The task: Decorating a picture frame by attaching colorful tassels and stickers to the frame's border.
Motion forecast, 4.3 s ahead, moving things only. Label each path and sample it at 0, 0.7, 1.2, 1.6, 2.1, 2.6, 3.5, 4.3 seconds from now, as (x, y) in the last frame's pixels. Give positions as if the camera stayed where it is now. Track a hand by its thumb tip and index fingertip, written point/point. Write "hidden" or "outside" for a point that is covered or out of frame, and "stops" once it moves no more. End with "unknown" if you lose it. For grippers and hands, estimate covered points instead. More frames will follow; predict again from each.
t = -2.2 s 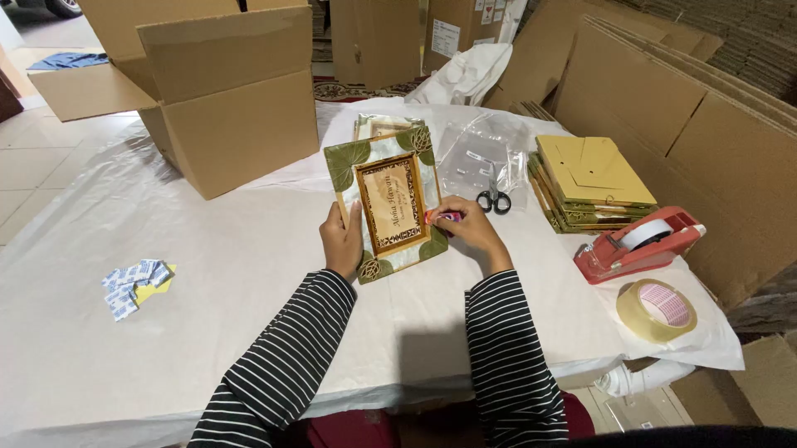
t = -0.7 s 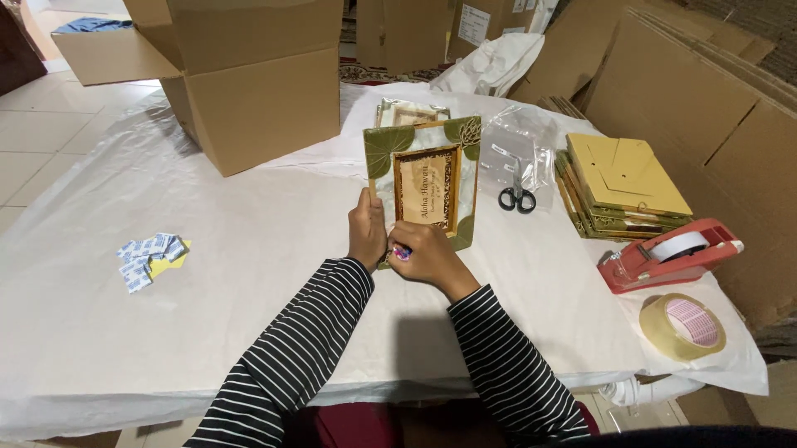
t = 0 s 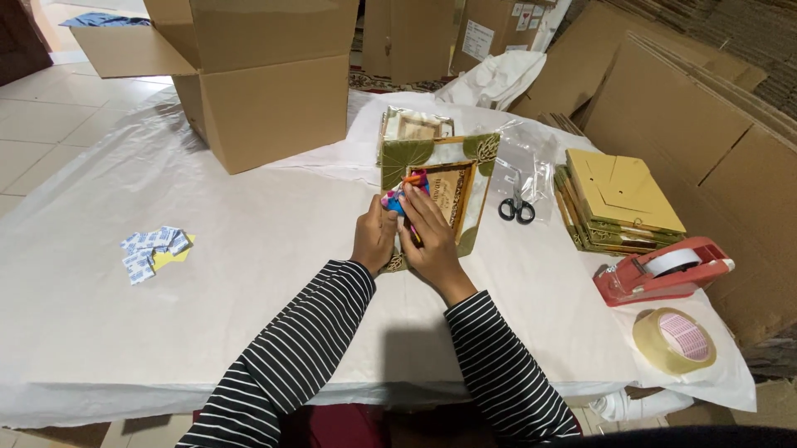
green and white picture frame with gold trim: (436, 203) (433, 203) (434, 200) (432, 202) (421, 211) (433, 229) (426, 227) (415, 222)
small multicolored cloth: (405, 193) (403, 202) (413, 196) (448, 194) (408, 218) (451, 226) (414, 217) (425, 212)
left hand: (395, 210)/(393, 216) (393, 209)/(392, 209) (388, 213)/(391, 201) (400, 217)/(390, 208) (375, 228)/(368, 219) (382, 243)/(374, 233) (375, 246)/(375, 254) (370, 240)/(373, 250)
right hand: (398, 223)/(396, 198) (389, 250)/(398, 209) (396, 227)/(415, 184) (428, 197)/(436, 196) (405, 228)/(404, 199) (455, 239)/(457, 224) (375, 269)/(392, 220) (391, 249)/(412, 213)

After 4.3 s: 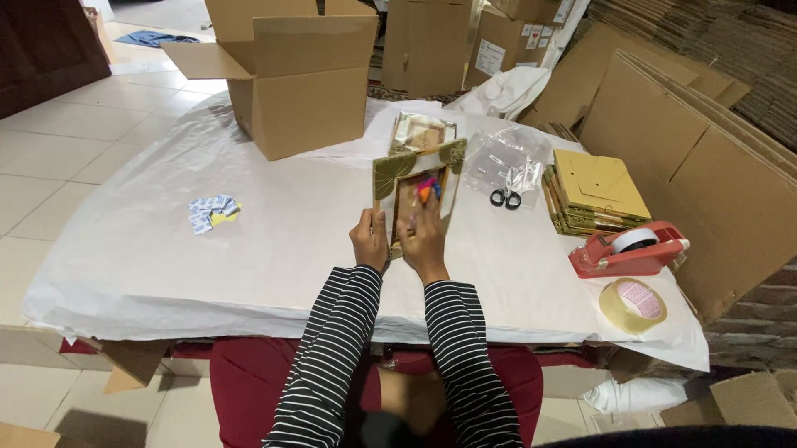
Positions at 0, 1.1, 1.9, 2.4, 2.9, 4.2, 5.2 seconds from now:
small multicolored cloth: (426, 190) (404, 204) (410, 212) (404, 219) (421, 219) (421, 168) (403, 222)
right hand: (397, 220)/(415, 191) (395, 228)/(392, 215) (404, 229)/(404, 209) (401, 227)/(398, 220) (417, 224)/(417, 220) (414, 174)/(412, 168) (397, 233)/(396, 224)

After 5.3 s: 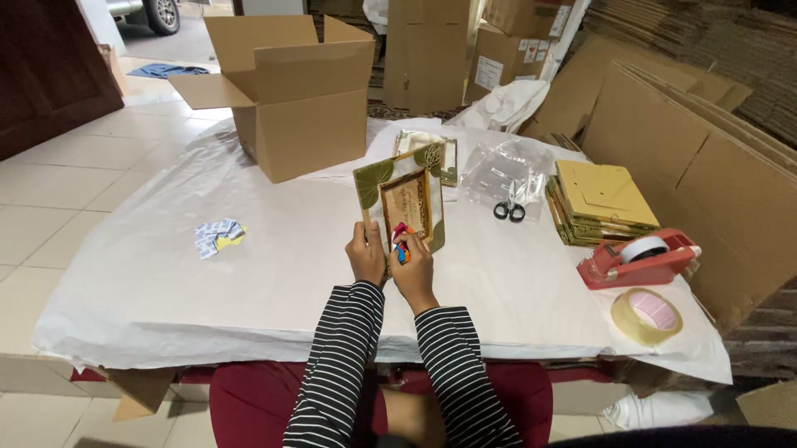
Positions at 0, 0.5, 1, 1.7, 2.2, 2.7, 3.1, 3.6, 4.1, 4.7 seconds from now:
small multicolored cloth: (401, 240) (417, 234) (430, 205) (394, 203) (392, 213) (392, 220) (396, 234) (401, 243) (419, 237) (423, 218)
left hand: (372, 224)/(373, 235) (375, 226)/(375, 236) (379, 227)/(379, 240) (374, 229)/(373, 237) (379, 225)/(372, 234) (377, 223)/(369, 234) (389, 230)/(373, 229) (393, 243)/(373, 227) stops
right hand: (398, 250)/(395, 245) (416, 244)/(411, 238) (407, 225)/(424, 204) (376, 236)/(387, 205) (385, 229)/(386, 214) (389, 229)/(384, 219) (393, 240)/(392, 232) (398, 250)/(398, 245) (416, 244)/(418, 237) (416, 223)/(422, 216)

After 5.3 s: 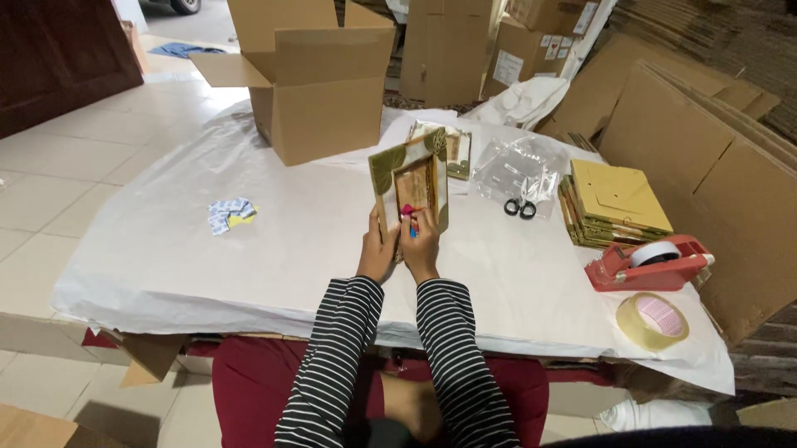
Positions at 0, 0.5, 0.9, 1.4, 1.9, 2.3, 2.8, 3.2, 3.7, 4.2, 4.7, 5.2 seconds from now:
small multicolored cloth: (410, 219) (422, 198) (412, 198) (437, 200) (417, 206) (432, 197) (425, 210) (426, 207) (427, 207) stops
left hand: (396, 223)/(382, 197) (397, 227)/(390, 199) (392, 227)/(379, 202) (398, 229)/(390, 203) (395, 235)/(393, 210) (402, 235)/(394, 209) (391, 228)/(378, 204) (393, 228)/(381, 206) (393, 228)/(382, 206) (395, 233)/(384, 208) stops
right hand: (407, 214)/(410, 216) (399, 217)/(413, 188) (389, 224)/(400, 190) (418, 211)/(438, 188) (395, 235)/(412, 193) (422, 206)/(430, 194) (422, 216)/(420, 207) (418, 213)/(423, 206) (418, 212)/(425, 203) (421, 201)/(436, 200) (425, 201)/(437, 201) (429, 202)/(435, 202)

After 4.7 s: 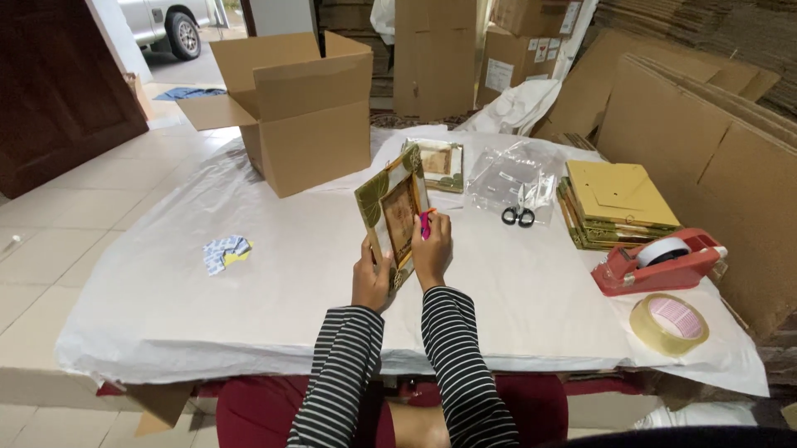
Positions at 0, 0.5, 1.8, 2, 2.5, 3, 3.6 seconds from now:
green and white picture frame with gold trim: (396, 217) (397, 216) (397, 223) (403, 225) (404, 227) stops
small multicolored cloth: (426, 223) (422, 223) (439, 216) (430, 244) (444, 210) (447, 212) (450, 216)
left hand: (388, 253)/(376, 230) (390, 256)/(378, 231) (371, 247)/(364, 230) stops
right hand: (415, 218)/(426, 217) (418, 218)/(423, 219) (433, 212)/(438, 201) (449, 211)/(438, 218) (449, 218)/(452, 196) (443, 211)/(439, 210) (450, 209)/(443, 217)

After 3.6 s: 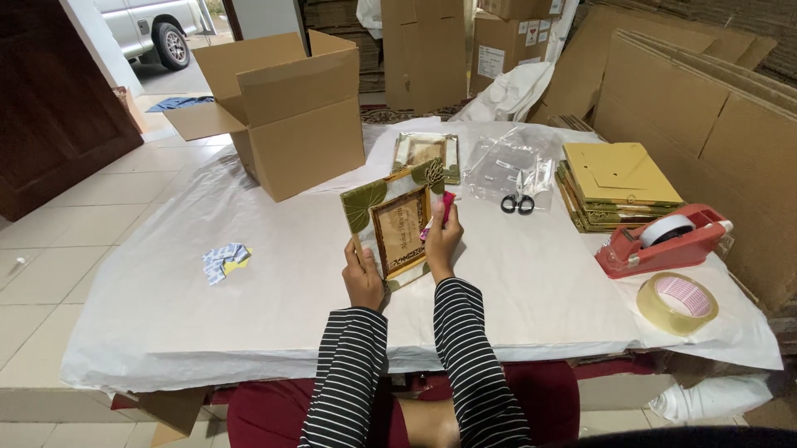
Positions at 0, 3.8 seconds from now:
right hand: (440, 203)/(434, 212) (458, 204)/(445, 212)

